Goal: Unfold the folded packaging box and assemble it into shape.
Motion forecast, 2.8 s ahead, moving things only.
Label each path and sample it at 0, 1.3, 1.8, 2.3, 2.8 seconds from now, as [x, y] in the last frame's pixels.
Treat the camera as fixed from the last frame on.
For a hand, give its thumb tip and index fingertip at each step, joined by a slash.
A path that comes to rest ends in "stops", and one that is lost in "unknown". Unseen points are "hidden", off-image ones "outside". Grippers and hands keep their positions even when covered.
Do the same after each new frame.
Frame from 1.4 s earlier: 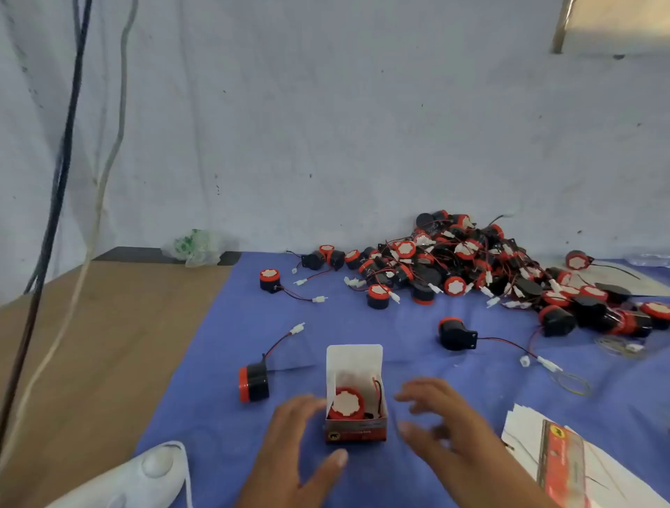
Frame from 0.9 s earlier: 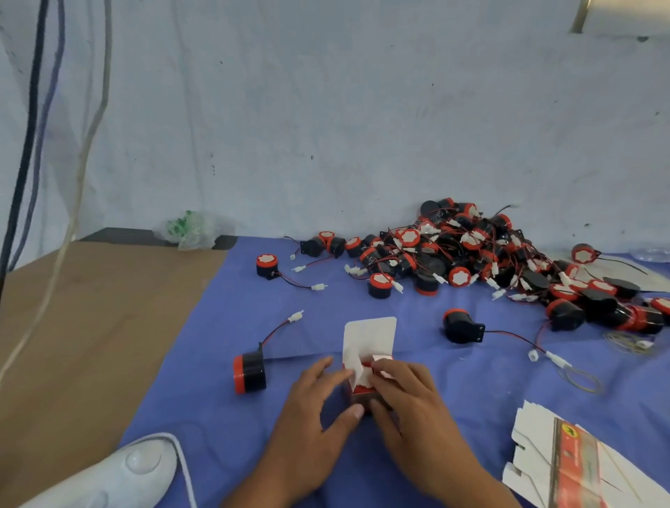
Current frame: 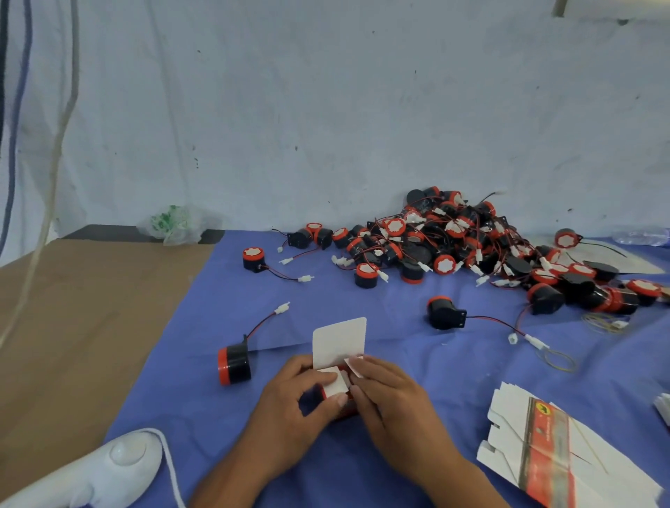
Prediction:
left hand: [346, 395]/[344, 375] [335, 402]/[337, 365] [321, 389]/[334, 368] [323, 405]/[335, 376] [325, 404]/[338, 388]
right hand: [356, 386]/[348, 374] [347, 392]/[337, 370] [347, 395]/[332, 371] [340, 399]/[332, 380] [346, 394]/[334, 383]

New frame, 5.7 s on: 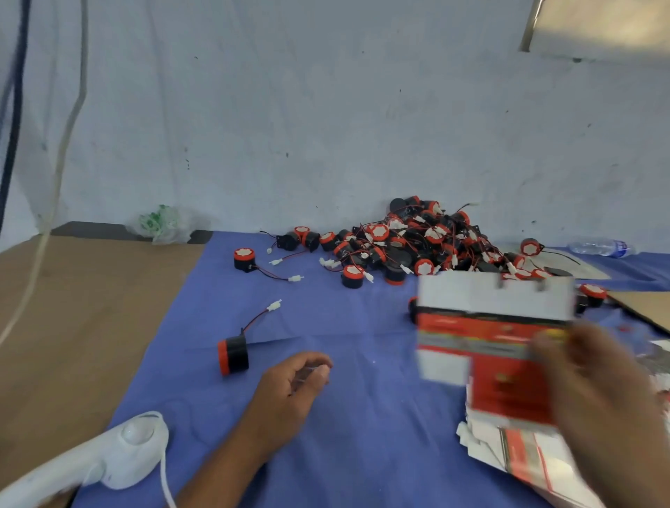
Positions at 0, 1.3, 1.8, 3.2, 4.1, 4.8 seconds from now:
red and white packaging box: [494, 340] [347, 386] [363, 378] [376, 390] [375, 393] [353, 393]
left hand: [325, 369]/[331, 363] [315, 349]/[333, 359] [352, 355]/[374, 347] [358, 367]/[368, 343] [354, 376]/[371, 348] [340, 365]/[351, 343]
right hand: [521, 338]/[515, 336] [365, 380]/[361, 378] [352, 382]/[369, 328] [390, 355]/[376, 348] [380, 370]/[367, 359] [370, 367]/[352, 355]

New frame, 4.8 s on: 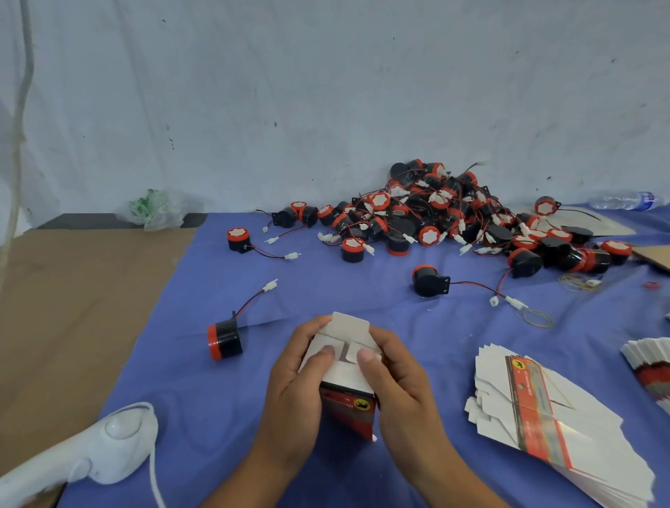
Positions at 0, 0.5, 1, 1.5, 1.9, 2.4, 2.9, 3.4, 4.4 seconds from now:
red and white packaging box: [347, 375] [364, 376] [352, 377] [343, 377] [343, 356] [351, 346] [353, 362] [347, 370] [351, 378]
left hand: [332, 344]/[341, 321] [396, 412]/[347, 319] [376, 398]/[336, 319] [371, 400]/[333, 324] [385, 383]/[334, 308] [323, 343]/[321, 303] [329, 355]/[345, 336] [324, 354]/[338, 337] [346, 354]/[355, 346]
right hand: [363, 346]/[343, 334] [389, 329]/[366, 342] [354, 361]/[340, 324] [354, 357]/[340, 328] [364, 338]/[355, 317] [373, 347]/[390, 336] [372, 343]/[369, 334] [369, 340]/[348, 324] [349, 356]/[353, 334]

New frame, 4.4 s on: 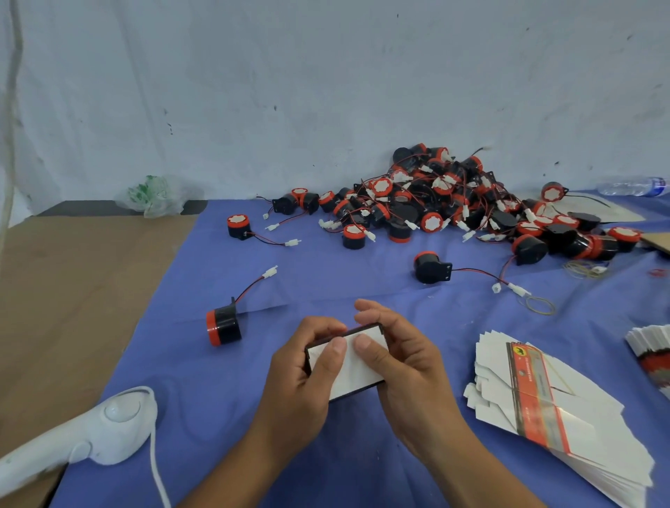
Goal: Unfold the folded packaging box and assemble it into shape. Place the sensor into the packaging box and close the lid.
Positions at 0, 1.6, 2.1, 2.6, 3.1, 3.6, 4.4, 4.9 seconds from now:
red and white packaging box: [349, 363] hidden [343, 362] [339, 358] [336, 360] [335, 361] [338, 354] [335, 350]
black and red wired sensor: [223, 326] hidden [287, 307] [328, 348] [326, 347] [329, 349] hidden hidden
right hand: [347, 341]/[350, 319] [189, 310]/[207, 298] [292, 291]/[281, 283] [324, 351]/[322, 338] [338, 347]/[336, 338] [345, 343]/[338, 343] [335, 331]/[334, 339] [338, 337]/[326, 340]

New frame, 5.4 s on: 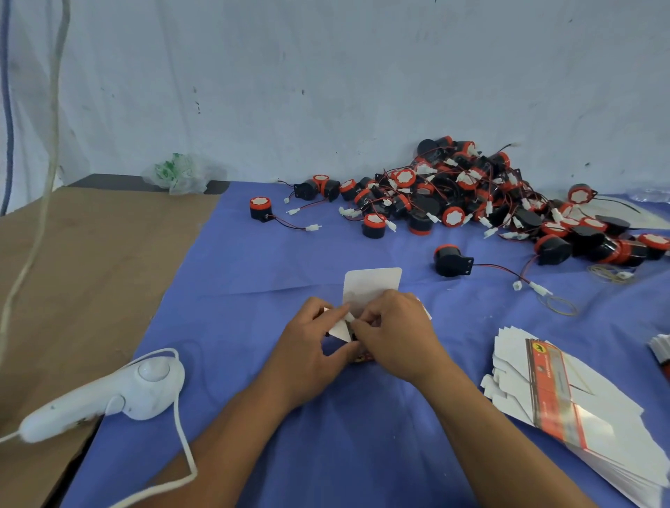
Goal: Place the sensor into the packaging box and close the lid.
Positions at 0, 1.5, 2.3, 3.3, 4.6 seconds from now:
red and white packaging box: [361, 335] [363, 327] [356, 338] [351, 326] [358, 341]
left hand: [361, 344]/[351, 306] [349, 326]/[344, 306] [346, 320]/[353, 301] [337, 342]/[344, 314] [366, 350]/[356, 295]
right hand: [362, 319]/[376, 344] [371, 323]/[398, 261] [360, 327]/[350, 309] [361, 339]/[350, 322] [370, 339]/[351, 303]

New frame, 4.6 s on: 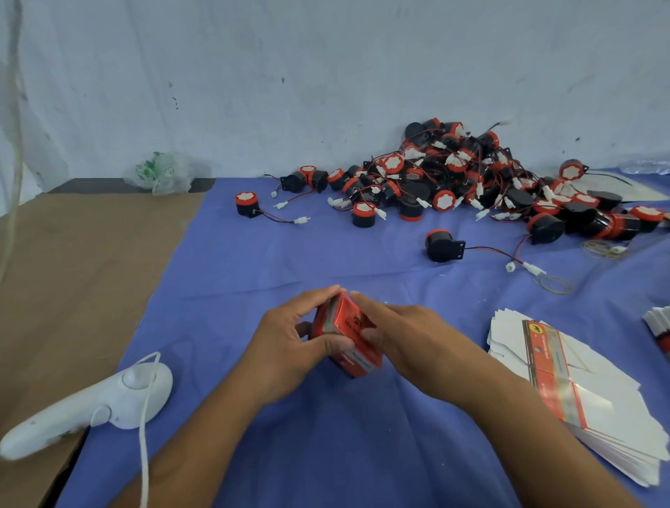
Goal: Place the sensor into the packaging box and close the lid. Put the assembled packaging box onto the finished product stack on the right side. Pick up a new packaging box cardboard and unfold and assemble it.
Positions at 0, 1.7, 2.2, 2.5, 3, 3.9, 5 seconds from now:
red and white packaging box: hidden outside [582, 322] [403, 323] [375, 303] [359, 316] [376, 312]

